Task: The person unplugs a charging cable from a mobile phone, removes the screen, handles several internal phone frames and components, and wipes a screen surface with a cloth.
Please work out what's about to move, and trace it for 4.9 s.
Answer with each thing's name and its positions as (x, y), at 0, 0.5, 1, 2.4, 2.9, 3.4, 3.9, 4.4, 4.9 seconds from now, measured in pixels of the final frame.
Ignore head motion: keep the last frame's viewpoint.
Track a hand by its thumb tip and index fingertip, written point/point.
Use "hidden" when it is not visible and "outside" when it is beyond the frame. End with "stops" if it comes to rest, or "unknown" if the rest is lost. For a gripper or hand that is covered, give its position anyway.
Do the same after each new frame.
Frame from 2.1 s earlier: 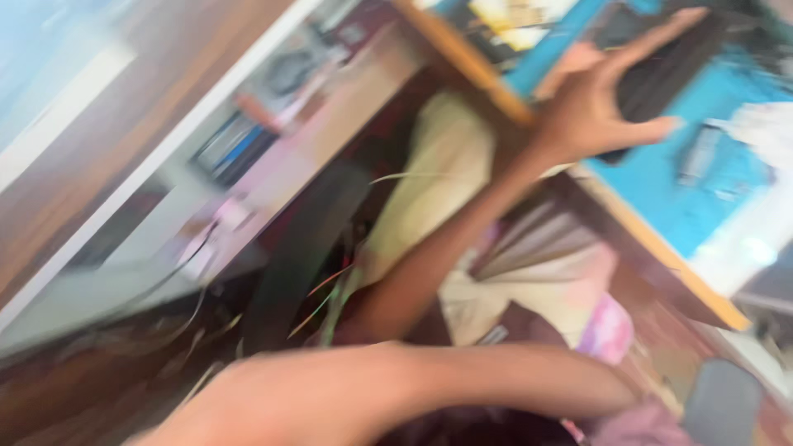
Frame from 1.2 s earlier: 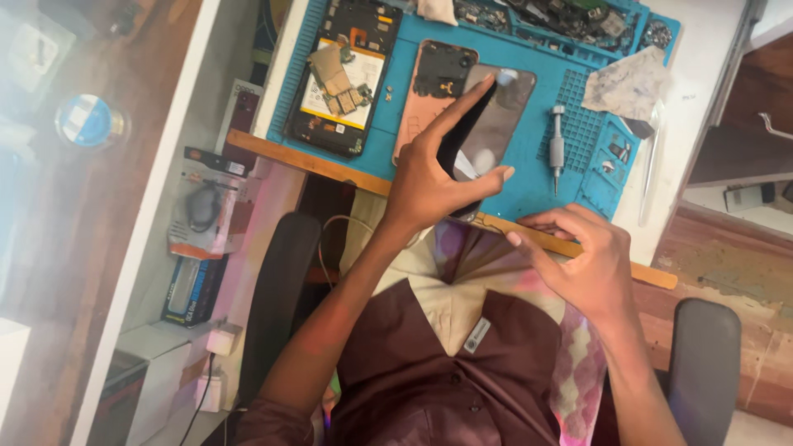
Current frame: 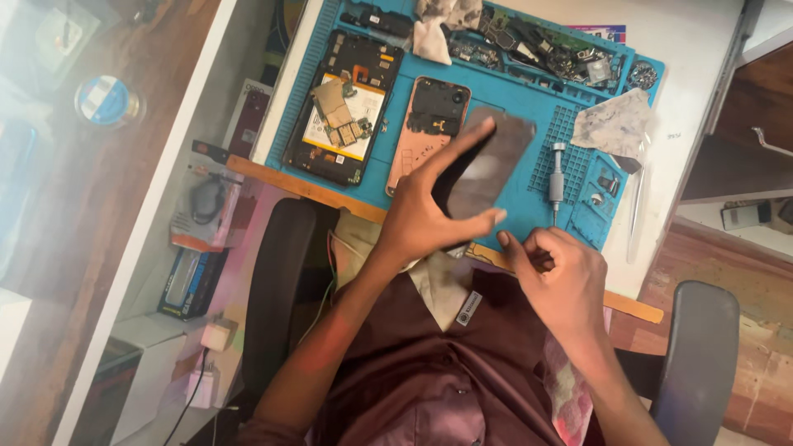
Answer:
black smartphone with cracked screen: (484, 173) (508, 136) (459, 89) (409, 135) (408, 121) (417, 142) (410, 143) (425, 135) (501, 138)
white charging cable: (335, 240) (348, 212) (341, 196) (360, 242) (353, 235) (346, 239) (343, 237) (347, 245) (414, 245)
left hand: (499, 216)/(488, 124) (528, 176)/(518, 77) (466, 116)/(448, 48) (406, 160)/(437, 193) (413, 140)/(452, 155) (426, 160)/(460, 166) (427, 162)/(410, 96) (436, 165)/(442, 152) (518, 182)/(486, 82)
right hand: (505, 237)/(527, 255) (539, 195)/(527, 203) (448, 248)/(468, 188) (455, 254)/(449, 259) (454, 240)/(475, 202) (447, 244)/(461, 204) (445, 249)/(450, 206) (455, 247)/(464, 222) (548, 189)/(549, 147)

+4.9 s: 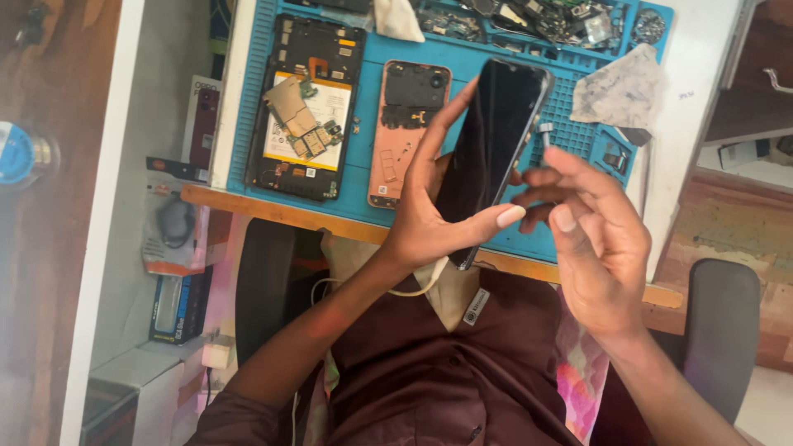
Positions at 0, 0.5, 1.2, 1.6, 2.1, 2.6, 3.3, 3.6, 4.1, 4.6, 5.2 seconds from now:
black smartphone with cracked screen: (492, 159) (475, 174) (509, 194) (504, 166) (487, 149) (489, 147) (492, 153) (495, 154) (503, 157) stops
white charging cable: (399, 294) (404, 322) (413, 314) (410, 294) (398, 289) (400, 279) (400, 283) (405, 280) stops
left hand: (516, 213)/(470, 86) (439, 206)/(480, 206) (515, 253)/(514, 108) (525, 230)/(494, 88) (513, 210)/(476, 69) (509, 201)/(483, 64) (508, 204)/(480, 70) (508, 203)/(486, 67) (507, 211)/(487, 68) (506, 215)/(491, 76) (503, 216)/(492, 76)
right hand: (551, 215)/(550, 160) (518, 242)/(538, 168) (518, 249)/(533, 178) (565, 214)/(546, 157) (531, 164)/(521, 130) (524, 160)/(518, 131) (524, 164)/(520, 136) (525, 166)/(521, 131) (529, 171)/(521, 132) (532, 177)/(524, 138) (530, 179)/(524, 141)

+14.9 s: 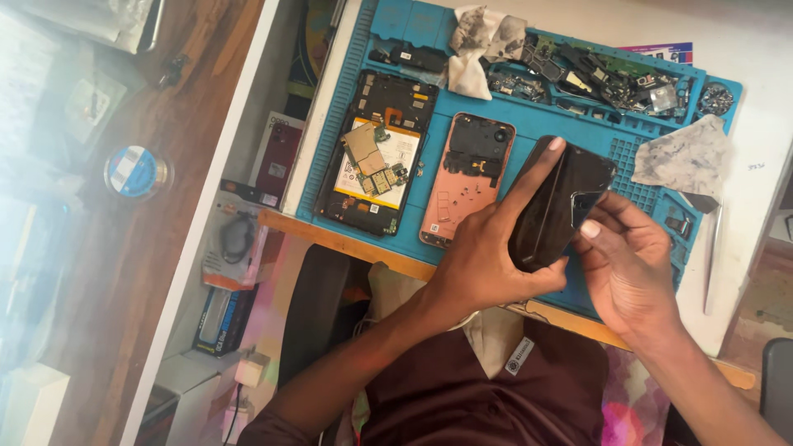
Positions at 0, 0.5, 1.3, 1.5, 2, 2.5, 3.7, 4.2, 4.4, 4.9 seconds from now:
black smartphone with cracked screen: (559, 211) (558, 210) (558, 210) (559, 212) (553, 207) (564, 219) (538, 188) (538, 204) (555, 218) (544, 240)
white charging cable: (456, 327) (457, 326) (454, 328) (455, 330) (460, 326) (381, 324) (464, 314) (451, 329) (453, 329) (459, 346)
left hand: (562, 267)/(551, 139) (562, 268)/(550, 143) (566, 268)/(553, 140) (567, 270)/(554, 141) (573, 271)/(501, 125) (592, 284)/(526, 155) (569, 251)/(491, 125) (548, 282)/(529, 145) (555, 295)/(551, 160) (539, 302)/(572, 178)
right hand: (588, 229)/(587, 195) (588, 228)/(586, 193) (589, 226)/(586, 193) (588, 226)/(586, 194) (590, 228)/(589, 194) (597, 237)/(596, 201) (544, 271)/(556, 251) (597, 245)/(590, 220) (591, 244)/(587, 210) (571, 263)/(575, 217)

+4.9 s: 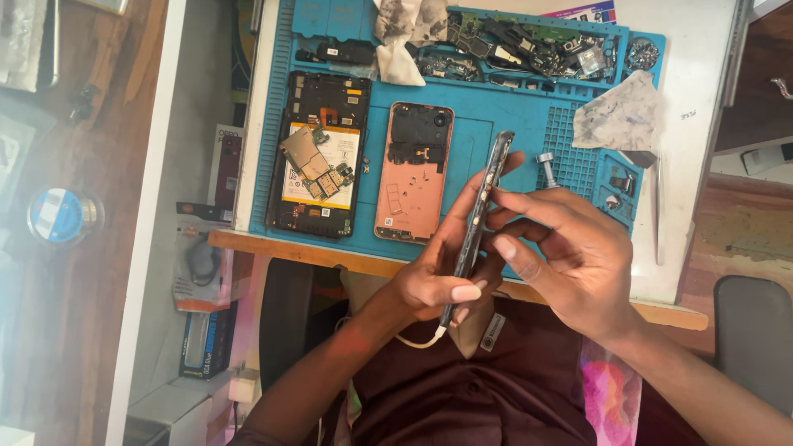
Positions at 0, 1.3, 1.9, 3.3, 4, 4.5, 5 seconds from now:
black smartphone with cracked screen: (478, 225) (496, 198) (502, 201) (504, 213) (502, 212) (503, 213) (496, 205)
white charging cable: (409, 343) (238, 411) hidden hidden hidden hidden hidden
left hand: (476, 289)/(502, 159) (507, 270)/(463, 138) (510, 273)/(462, 143) (510, 284)/(464, 155) (512, 283)/(463, 151) (516, 284)/(467, 151) (515, 281)/(464, 142)
right hand: (507, 244)/(505, 199) (535, 224)/(537, 197) (541, 230)/(543, 202) (545, 246)/(547, 223) (543, 245)/(548, 220) (544, 246)/(548, 223) (546, 238)/(543, 202)

